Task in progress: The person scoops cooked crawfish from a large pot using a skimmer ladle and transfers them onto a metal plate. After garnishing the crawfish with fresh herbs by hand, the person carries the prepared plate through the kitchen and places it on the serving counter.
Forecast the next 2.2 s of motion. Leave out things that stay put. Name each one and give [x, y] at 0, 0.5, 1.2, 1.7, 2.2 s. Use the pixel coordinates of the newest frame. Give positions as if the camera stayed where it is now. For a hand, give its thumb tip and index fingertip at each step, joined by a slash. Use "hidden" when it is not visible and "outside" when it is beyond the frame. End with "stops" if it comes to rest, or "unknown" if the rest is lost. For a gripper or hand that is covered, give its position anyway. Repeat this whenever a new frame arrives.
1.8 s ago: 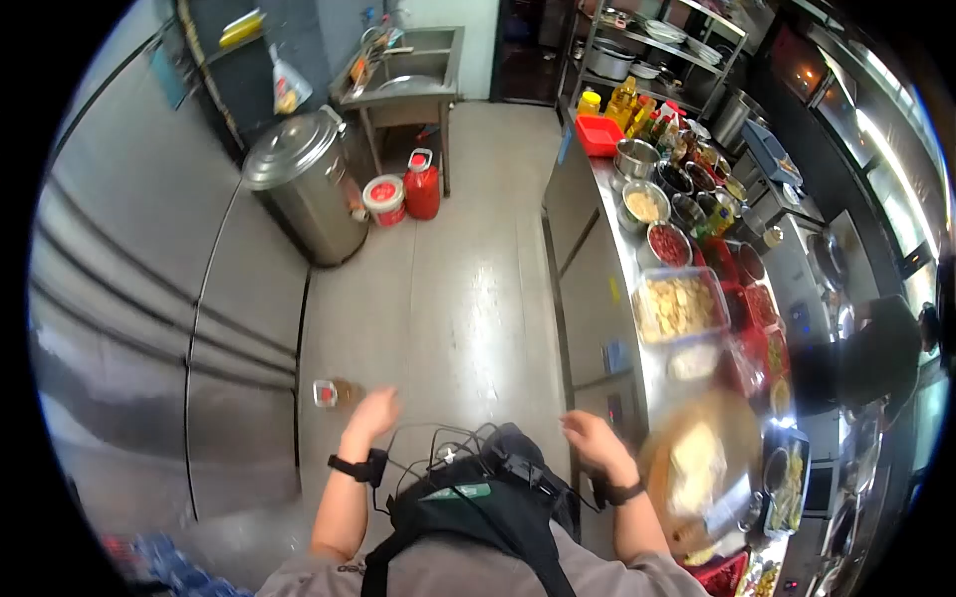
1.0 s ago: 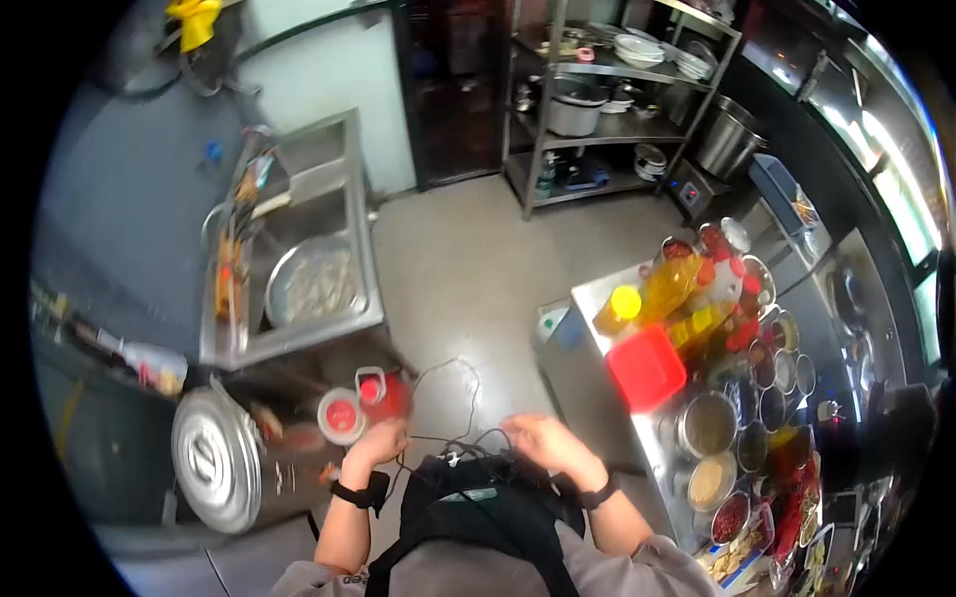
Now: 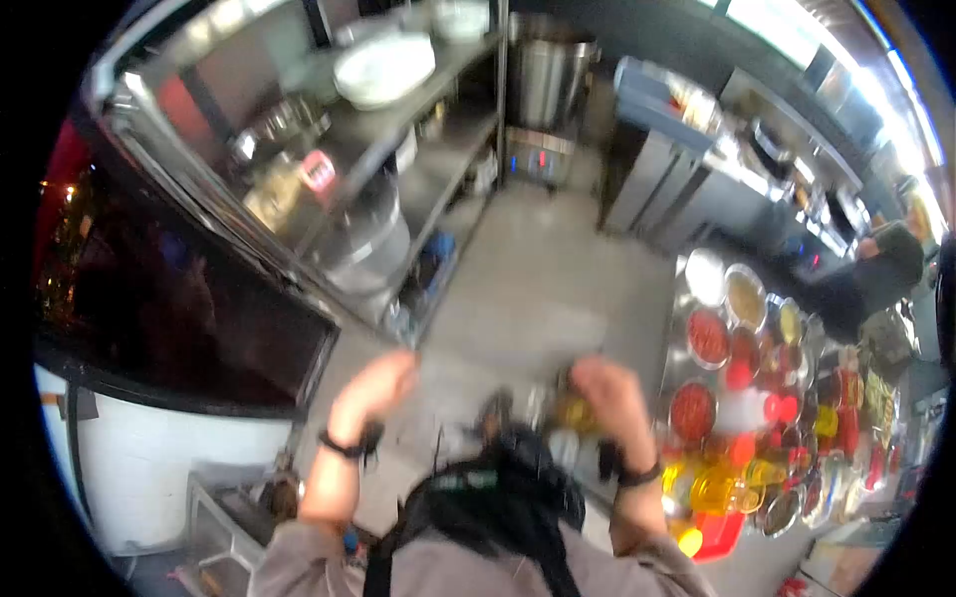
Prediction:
left hand: [411, 382]/[415, 361] [498, 158]/[501, 158] [557, 30]/[558, 31] outside outside
right hand: [588, 382]/[581, 371] [569, 138]/[565, 135] [591, 25]/[590, 26] [647, 4]/[646, 4] [664, 12]/[664, 12]

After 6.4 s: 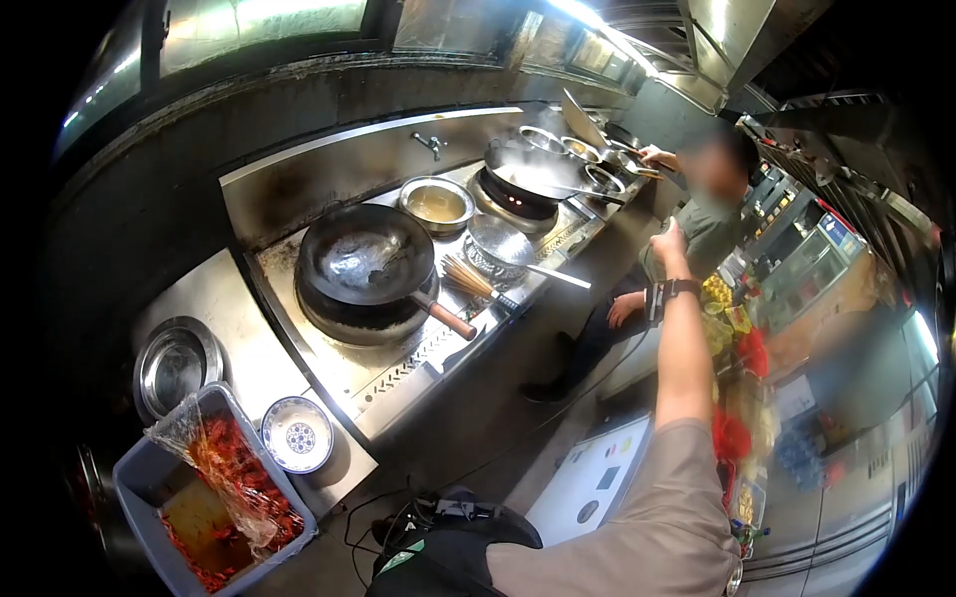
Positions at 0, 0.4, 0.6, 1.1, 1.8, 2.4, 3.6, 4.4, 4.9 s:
wooden-handled mesh skimmer ladle: [587, 127] [526, 162] [492, 208] [367, 373] hidden hidden hidden hidden hidden

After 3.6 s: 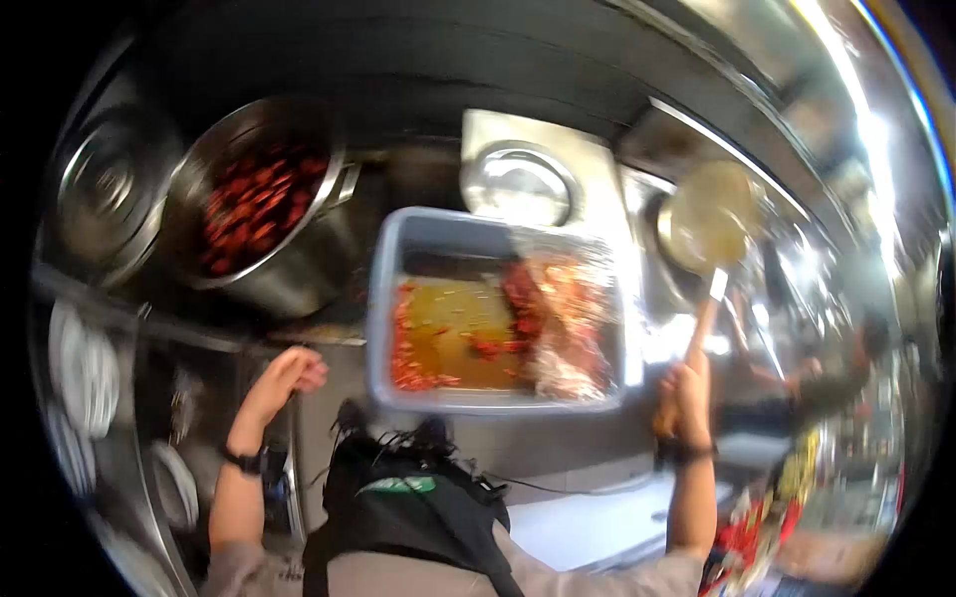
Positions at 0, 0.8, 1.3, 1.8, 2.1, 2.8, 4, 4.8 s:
wooden-handled mesh skimmer ladle: [713, 234] [149, 151] [169, 186] [109, 240] [110, 242] [126, 227] [126, 222] [96, 254]
batch of cooked red crawfish: [257, 206] [257, 206] [257, 206] [220, 234] [212, 234] [214, 212] [169, 216] [82, 260]
left hand: [304, 356]/[319, 362] [200, 385]/[214, 380] [181, 383]/[191, 378] [180, 373]/[189, 369] [174, 373]/[183, 370] [173, 384]/[180, 380] [186, 395]/[192, 391] [189, 396]/[195, 392]
right hand: [679, 365]/[682, 357] [305, 279]/[305, 248] [281, 247]/[282, 230] [215, 283]/[222, 285] [220, 293]/[221, 298] [215, 241]/[217, 246] [235, 260]/[238, 265] [209, 260]/[220, 263]

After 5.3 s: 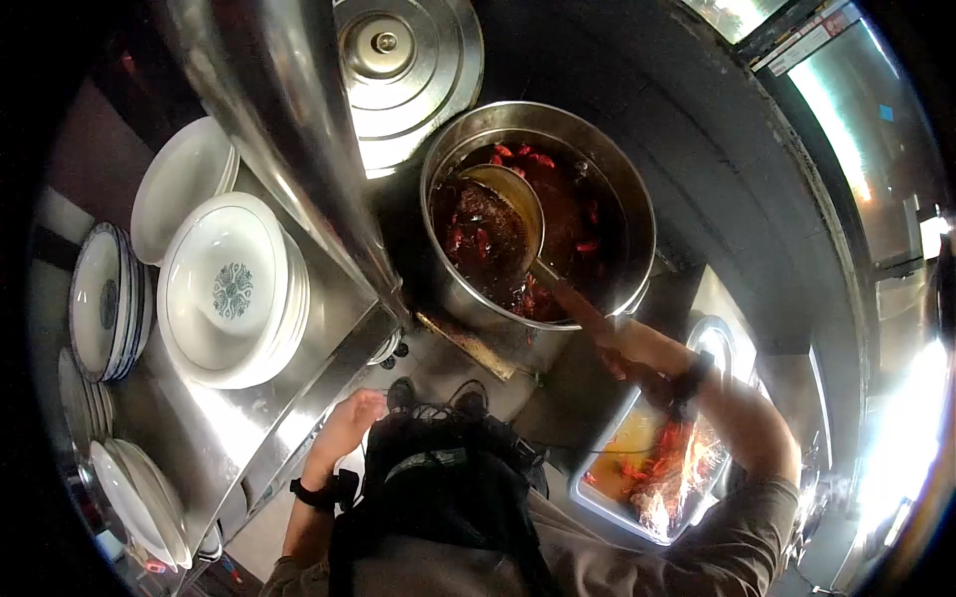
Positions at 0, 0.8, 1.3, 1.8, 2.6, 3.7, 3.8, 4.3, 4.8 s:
wooden-handled mesh skimmer ladle: [500, 236] [516, 244] [564, 223] [589, 238] [606, 227] [552, 204] [554, 198] [567, 222] [549, 222]
batch of cooked red crawfish: [500, 216] [500, 216] [500, 216] [500, 216] [500, 216] [608, 184] [606, 184] [620, 198] [591, 214]
left hand: [382, 410]/[383, 402] [394, 404]/[393, 395] [383, 406]/[384, 396] [391, 405]/[390, 395] [381, 415]/[383, 410] [398, 397]/[400, 390] [402, 396]/[404, 389] [393, 395]/[394, 388] [393, 393]/[395, 386]
right hand: [601, 343]/[606, 351] [628, 364]/[631, 367] [668, 362]/[667, 365] [677, 360]/[677, 367] [691, 339]/[693, 340] [585, 319]/[574, 332] [584, 309]/[573, 318] [599, 360]/[586, 352] [575, 324]/[563, 328]

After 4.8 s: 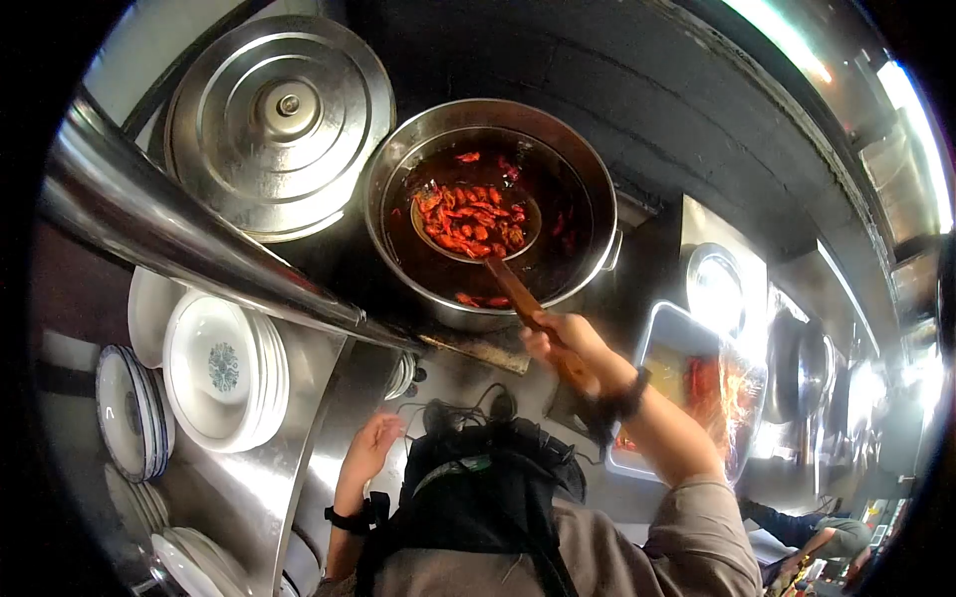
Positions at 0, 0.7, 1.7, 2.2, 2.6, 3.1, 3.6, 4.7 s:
wooden-handled mesh skimmer ladle: [481, 227] [500, 216] [496, 250] [488, 245] [533, 224] [550, 214] [498, 255] [516, 269]
batch of cooked red crawfish: [471, 218] [470, 216] [512, 228] [475, 224] [504, 228] [531, 212] [468, 249] [610, 350]
left hand: [397, 428]/[398, 421] [394, 437]/[394, 429] [430, 454]/[426, 449] [429, 452]/[423, 447] [439, 451]/[434, 447] [450, 443]/[444, 439] [436, 450]/[433, 445] [533, 407]/[535, 396]
right hand: [540, 315]/[530, 323] [574, 338]/[564, 334] [642, 304]/[640, 301] [645, 319]/[631, 311] [680, 291]/[677, 285] [691, 262]/[693, 261] [656, 310]/[648, 301] [622, 411]/[604, 403]

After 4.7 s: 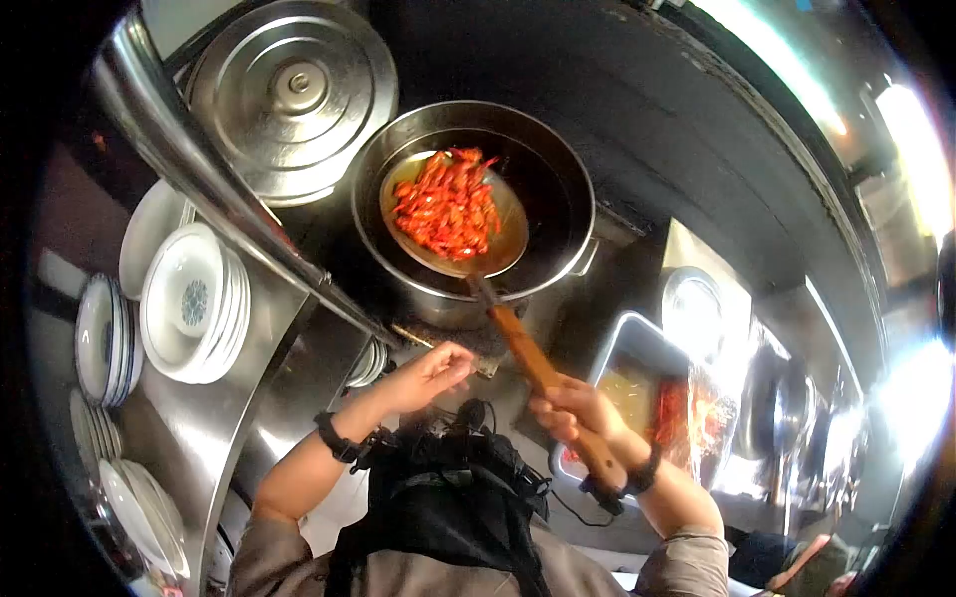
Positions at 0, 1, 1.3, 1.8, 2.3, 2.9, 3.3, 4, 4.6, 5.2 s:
wooden-handled mesh skimmer ladle: [460, 230] [498, 200] [483, 196] [529, 121] [479, 174] [502, 200] [506, 197] [445, 208] [429, 213] [450, 187]
batch of cooked red crawfish: [447, 204] [503, 188] [487, 179] [544, 99] [487, 155] [501, 183] [496, 189] [448, 197] [430, 198] [454, 161]
left hand: [464, 372]/[471, 366] [424, 372]/[433, 370] [457, 321]/[471, 329] [489, 252]/[505, 247] [482, 307]/[491, 304] [467, 337]/[475, 355] [443, 352]/[457, 371] [401, 351]/[421, 369] [483, 350]/[493, 347] [484, 374]/[498, 361]
right hand: [554, 387]/[536, 378] [500, 314]/[496, 321] [477, 356]/[476, 342] [471, 334]/[473, 307] [487, 373]/[477, 355] [531, 368]/[536, 362] [540, 333]/[544, 327] [517, 317]/[513, 313] [468, 396]/[467, 383] [461, 427]/[462, 417]

